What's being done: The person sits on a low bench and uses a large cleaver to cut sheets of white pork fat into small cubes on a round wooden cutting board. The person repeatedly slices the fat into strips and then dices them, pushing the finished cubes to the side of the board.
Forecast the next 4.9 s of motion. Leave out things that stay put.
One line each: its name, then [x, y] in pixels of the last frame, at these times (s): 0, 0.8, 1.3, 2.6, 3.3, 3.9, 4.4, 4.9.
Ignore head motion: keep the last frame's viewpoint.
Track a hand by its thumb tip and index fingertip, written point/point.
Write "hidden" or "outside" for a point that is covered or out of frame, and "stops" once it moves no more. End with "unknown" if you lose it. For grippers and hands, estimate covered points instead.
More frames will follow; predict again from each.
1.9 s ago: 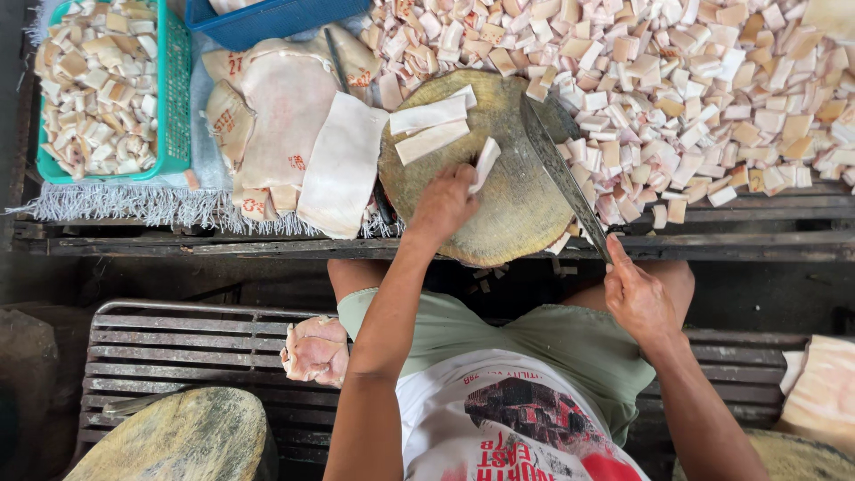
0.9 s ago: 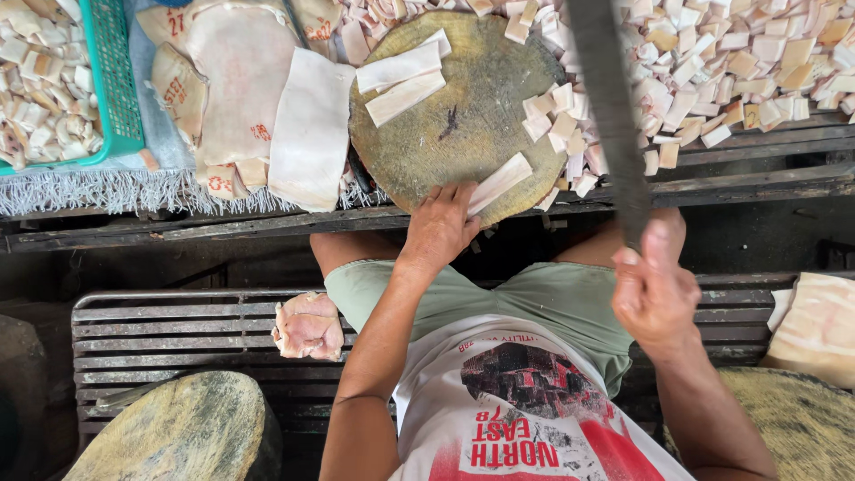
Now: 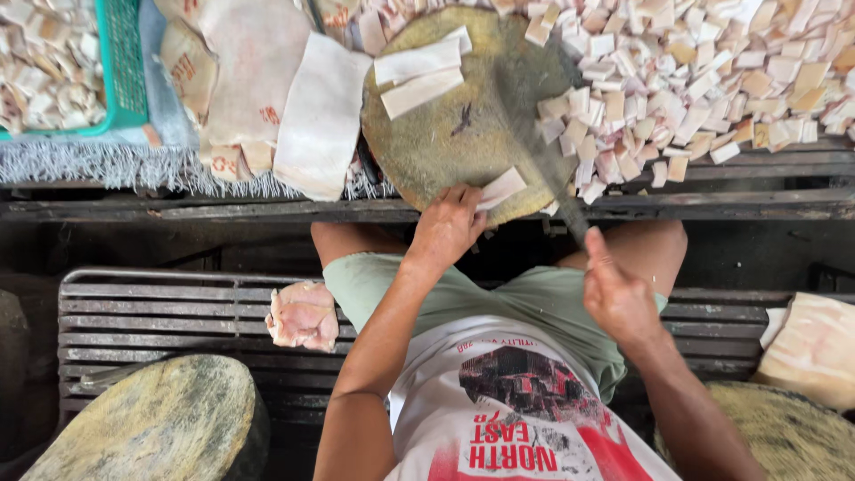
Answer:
large cleaver: [537, 147] [656, 109] [612, 118] [560, 123] [545, 148] [546, 158] [534, 169] [525, 171]
white pork fat strip: [417, 61] [417, 61] [417, 61] [439, 58] [510, 184] [504, 190] stops
left hand: [479, 216]/[476, 198] [482, 220]/[477, 203] [478, 221]/[472, 203] [417, 62]/[421, 56] [481, 195]/[483, 188] [478, 200]/[477, 191] [482, 199]/[480, 189] [488, 195]/[486, 187]
right hand: [591, 271]/[593, 229] [606, 274]/[627, 255] [597, 281]/[617, 255] [611, 229]/[613, 190] [594, 255]/[598, 214] [603, 272]/[604, 229] [590, 273]/[590, 232] [585, 277]/[585, 233]

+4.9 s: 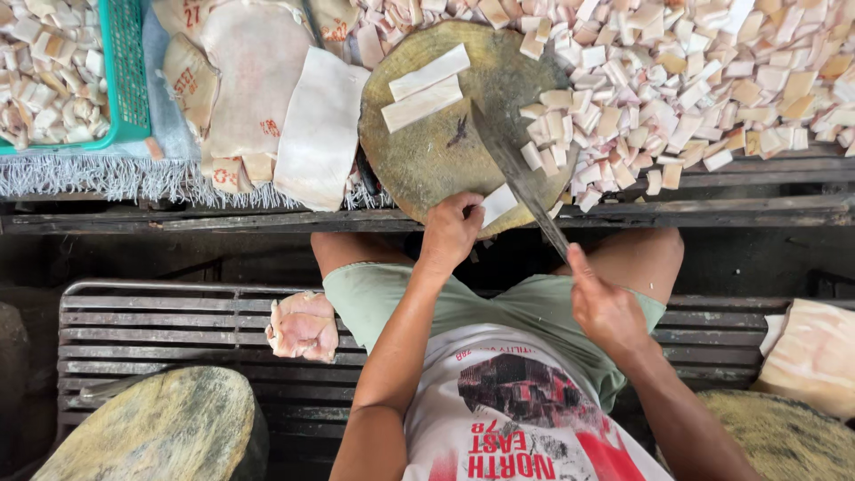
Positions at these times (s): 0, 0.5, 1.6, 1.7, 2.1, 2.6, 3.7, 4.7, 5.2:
large cleaver: [518, 180] [513, 175] [520, 196] [540, 175] [557, 142] [528, 166] [503, 175] [498, 234] [566, 112]
white pork fat strip: [422, 103] [422, 103] [435, 101] [437, 101] [495, 168] [501, 196] [497, 195] hidden hidden
white pork fat strip: [429, 72] [429, 72] [429, 72] [429, 72] [429, 72] [429, 72] [429, 72] [429, 72] [464, 70]
left hand: [482, 204]/[481, 196] [488, 201]/[484, 193] [419, 129]/[407, 100] [421, 132]/[410, 109] [472, 201]/[477, 167] [476, 232]/[480, 196] [463, 229]/[477, 208] [390, 126]/[385, 97] [441, 108]/[435, 94]
right hand: [579, 284]/[578, 242] [575, 282]/[572, 243] [600, 290]/[594, 250] [608, 273]/[605, 234] [602, 250]/[606, 210] [591, 275]/[590, 241] [571, 280]/[564, 241] [589, 312]/[576, 274] [625, 214]/[621, 176]

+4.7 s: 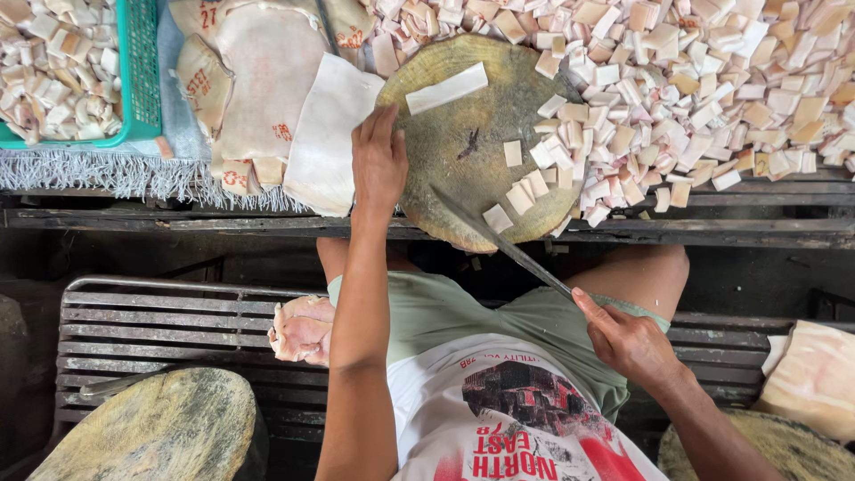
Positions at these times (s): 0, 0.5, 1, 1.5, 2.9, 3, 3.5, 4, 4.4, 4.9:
large cleaver: [505, 246] [575, 127] [573, 141] [605, 153] [578, 151] [591, 148] [519, 224] [625, 79] [648, 71] [386, 96]
white pork fat strip: [446, 88] [470, 90] [513, 194] [512, 199] [492, 209] [494, 211] hidden hidden hidden hidden
left hand: [401, 137]/[397, 109] [451, 120]/[446, 107] [498, 217]/[497, 193] [487, 230]/[487, 199] [481, 233]/[474, 217] [483, 234]/[475, 217] [466, 231]/[454, 227] [513, 224]/[506, 214] [515, 199]/[510, 180] [335, 146]/[299, 124]
right hand: [594, 326]/[582, 288] [631, 229]/[628, 192] [613, 268]/[622, 227] [618, 288]/[627, 255] [619, 302]/[636, 269] [605, 301]/[612, 281] [596, 322]/[594, 284] [669, 187]/[674, 151] [645, 190]/[666, 143] [432, 187]/[432, 142]

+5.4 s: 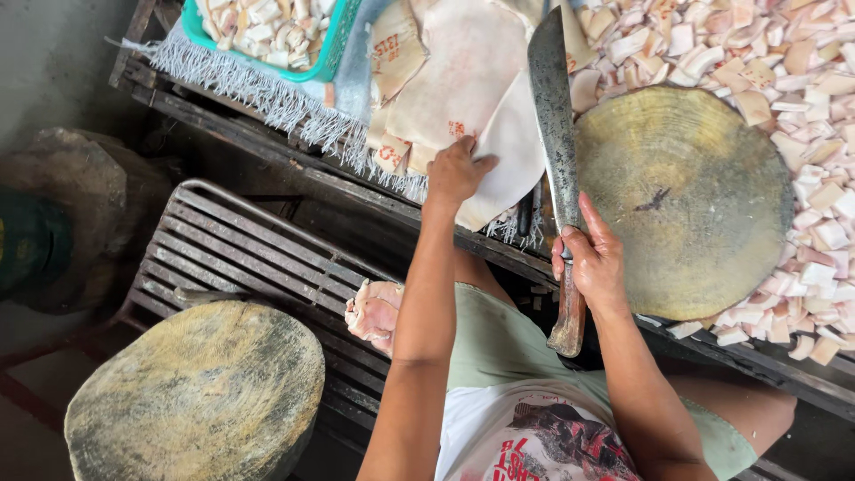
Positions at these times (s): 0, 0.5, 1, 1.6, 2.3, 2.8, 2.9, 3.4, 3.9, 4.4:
large cleaver: [557, 138] [748, 189] [732, 255] outside [745, 248] [810, 246] outside [723, 254] [671, 235] [680, 237]
white pork fat sheet: [505, 154] [626, 209] [679, 249] [701, 254] [657, 261] [653, 259] [650, 262] [630, 251] [654, 250] [659, 247]
left hand: [496, 157]/[476, 143] [618, 196]/[597, 188] [640, 235]/[627, 208] [635, 241]/[623, 213] [633, 243]/[619, 221] [628, 241]/[615, 218] [626, 242]/[614, 219] [615, 238]/[607, 223] [613, 229]/[613, 216] [613, 227]/[614, 216]
right hand: [566, 230]/[581, 190] [704, 309]/[744, 263] [724, 381]/[753, 347] outside [731, 386]/[767, 356] [779, 397]/[840, 390] outside [718, 379]/[745, 345] [680, 362]/[701, 323] [716, 367]/[743, 335]

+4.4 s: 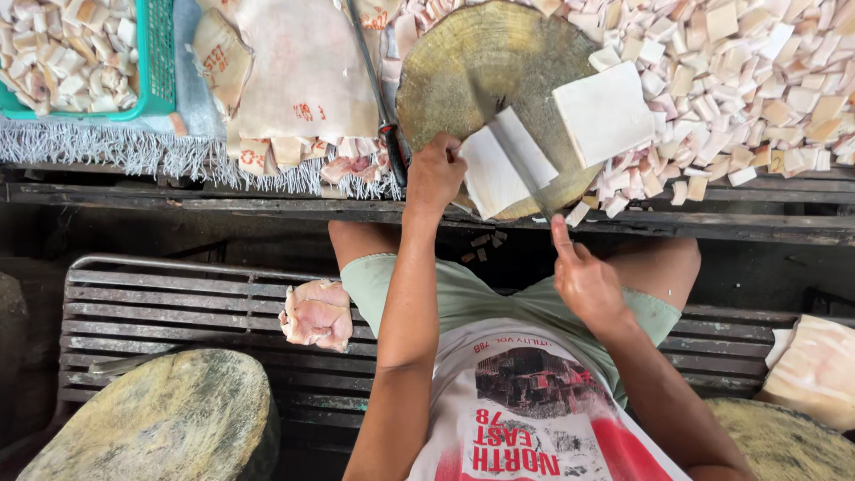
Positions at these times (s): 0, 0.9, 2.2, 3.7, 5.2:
large cleaver: [509, 147] [528, 133] [546, 114] [625, 144] [652, 119]
white pork fat sheet: [504, 163] [501, 194] [487, 173] hidden hidden
square piece of pork fat: [603, 114] [603, 114] [603, 114] [603, 114] [633, 117]
bunch of pork fat strips: hidden hidden [527, 147] [516, 198] [469, 72]
left hand: [457, 160]/[455, 150] [476, 192]/[470, 179] [460, 177]/[445, 153] [482, 204]/[529, 174] [611, 115]/[582, 77]
right hand: [582, 250]/[582, 212] [569, 237]/[571, 192] [591, 262]/[604, 234] [615, 253]/[637, 213] [623, 235]/[651, 197]

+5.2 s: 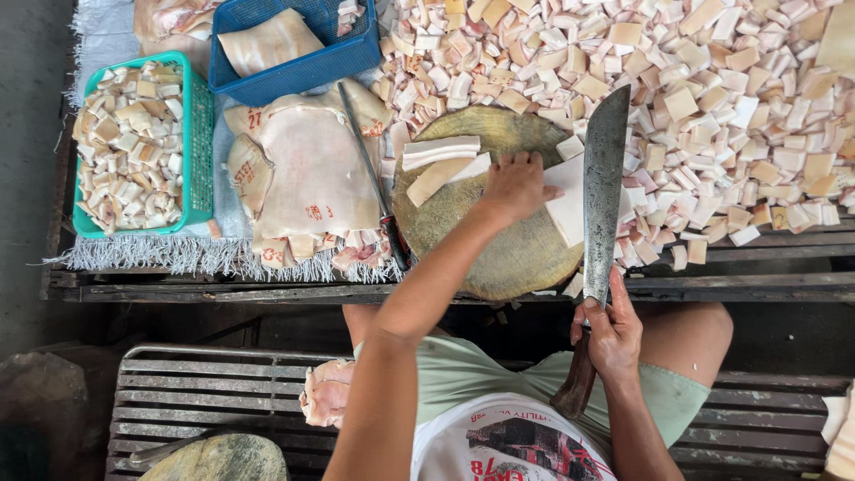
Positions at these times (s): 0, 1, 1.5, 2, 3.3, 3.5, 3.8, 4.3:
large cleaver: [603, 194] [513, 228] [506, 234] [525, 214] [476, 206] [554, 209] [590, 206] [571, 205]
square piece of pork fat: [572, 198] [502, 255] [498, 248] [490, 258] [498, 279] [502, 268] hidden hidden
bunch of pork fat strips: hidden hidden hidden [516, 234] [516, 234] [516, 234] [529, 250] [524, 257]
left hand: [563, 192]/[536, 160] [479, 247]/[466, 228] [470, 247]/[462, 230] [463, 242]/[455, 228] [510, 274]/[495, 266] [518, 269]/[525, 236] [488, 271]/[561, 217] [504, 260]/[523, 241]
right hand: [590, 303]/[614, 265] [564, 335]/[560, 291] [569, 340]/[563, 297] [571, 328]/[571, 291] [532, 299]/[528, 257] [568, 309]/[580, 263] [594, 309]/[611, 266] [574, 301]/[590, 260]

